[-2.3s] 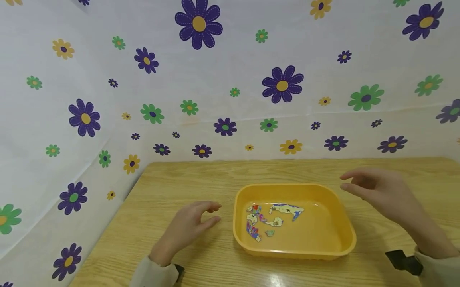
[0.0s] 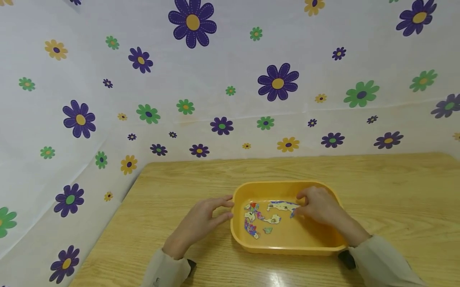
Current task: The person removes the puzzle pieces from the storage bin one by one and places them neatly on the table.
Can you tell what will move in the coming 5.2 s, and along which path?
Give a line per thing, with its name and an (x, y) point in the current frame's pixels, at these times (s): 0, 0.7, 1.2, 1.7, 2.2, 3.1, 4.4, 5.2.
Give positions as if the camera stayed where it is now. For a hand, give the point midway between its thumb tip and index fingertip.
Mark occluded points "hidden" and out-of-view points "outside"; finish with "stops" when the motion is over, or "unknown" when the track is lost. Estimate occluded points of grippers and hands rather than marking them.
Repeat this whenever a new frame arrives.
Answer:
long cream and blue puzzle piece: (285, 206) (284, 206) (285, 206) (285, 206) (286, 200) (294, 194) (318, 185) (340, 183)
right hand: (295, 204) (291, 209) (291, 210) (295, 213) (295, 208) (302, 200) (325, 193) (346, 190)

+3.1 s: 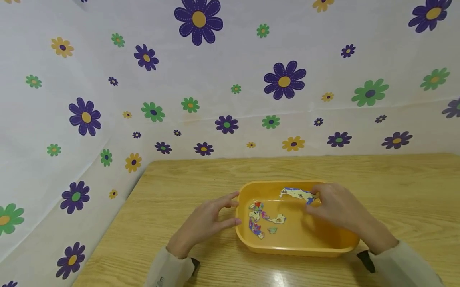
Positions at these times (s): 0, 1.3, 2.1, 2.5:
long cream and blue puzzle piece: (300, 194) (325, 186) (347, 184) (356, 186)
right hand: (307, 200) (331, 194) (354, 191) (365, 193)

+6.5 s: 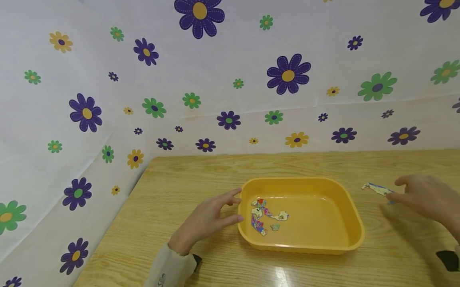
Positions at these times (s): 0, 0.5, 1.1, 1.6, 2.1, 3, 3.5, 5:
right hand: (391, 189) (382, 185) (367, 184) (352, 184) (330, 187) (302, 194) (289, 203) (276, 226)

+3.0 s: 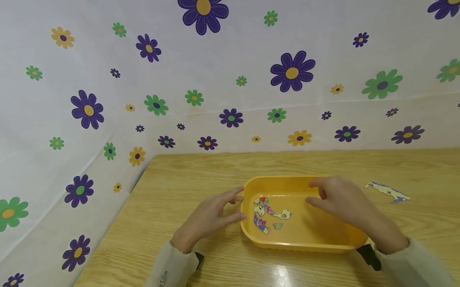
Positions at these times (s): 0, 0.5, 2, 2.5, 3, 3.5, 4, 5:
small green puzzle piece: (277, 226) (277, 226) (277, 226) (277, 226) (277, 226) (279, 227) (278, 226) (282, 211)
right hand: (305, 193) (292, 201) (279, 225) (281, 227) (279, 227) (280, 228) (278, 227) (281, 212)

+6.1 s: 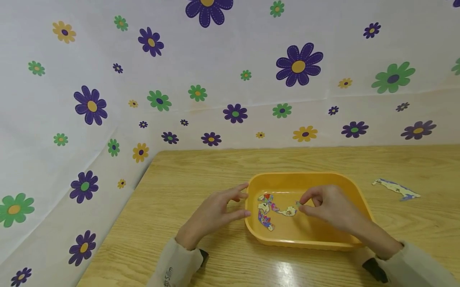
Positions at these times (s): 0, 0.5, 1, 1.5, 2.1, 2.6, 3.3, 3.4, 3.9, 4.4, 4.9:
small green puzzle piece: (298, 204) (303, 203) (311, 200) (317, 199) (322, 196) (329, 193) (345, 188) (348, 187) (359, 185) (369, 185) (374, 189)
right hand: (297, 206) (302, 205) (309, 202) (315, 201) (319, 197) (328, 195) (344, 189) (347, 188) (358, 186) (368, 187) (375, 190)

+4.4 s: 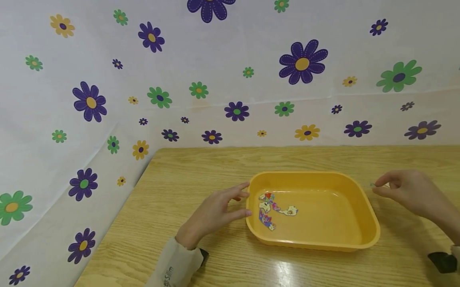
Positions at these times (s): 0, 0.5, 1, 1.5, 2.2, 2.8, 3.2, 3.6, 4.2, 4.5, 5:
small green puzzle piece: (373, 186) (378, 190) (379, 194) (380, 197) stops

